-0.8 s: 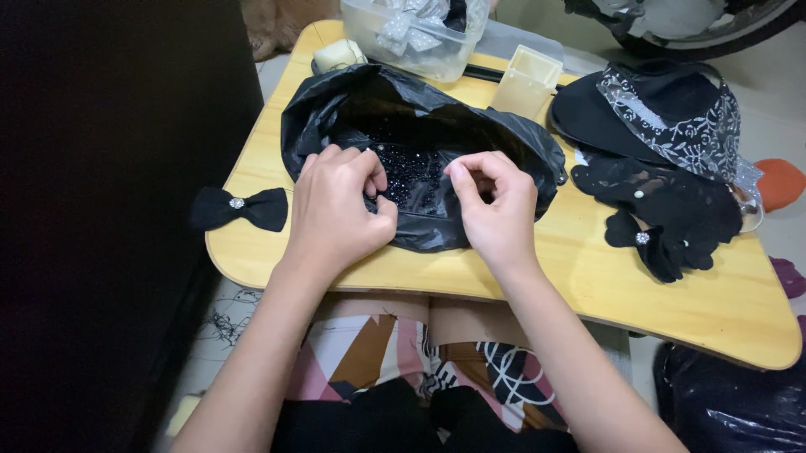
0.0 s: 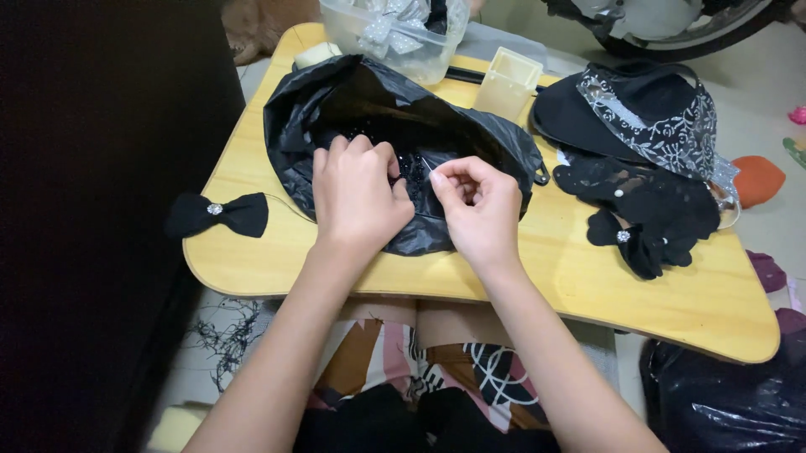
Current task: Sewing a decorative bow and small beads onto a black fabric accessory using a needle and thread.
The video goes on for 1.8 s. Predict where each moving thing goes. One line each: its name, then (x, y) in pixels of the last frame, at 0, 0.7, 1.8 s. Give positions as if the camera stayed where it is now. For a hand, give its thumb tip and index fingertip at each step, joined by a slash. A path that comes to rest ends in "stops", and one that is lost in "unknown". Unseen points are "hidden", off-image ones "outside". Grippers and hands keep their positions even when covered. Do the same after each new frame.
sewing needle with thread: (427, 166) (429, 165) (413, 181)
small black bead: hidden (399, 155) (410, 175)
left hand: (398, 187)/(391, 182) (390, 155)/(384, 160) (415, 154)/(407, 165)
right hand: (435, 178)/(433, 175) (436, 175)/(433, 173) (420, 185)/(418, 184)

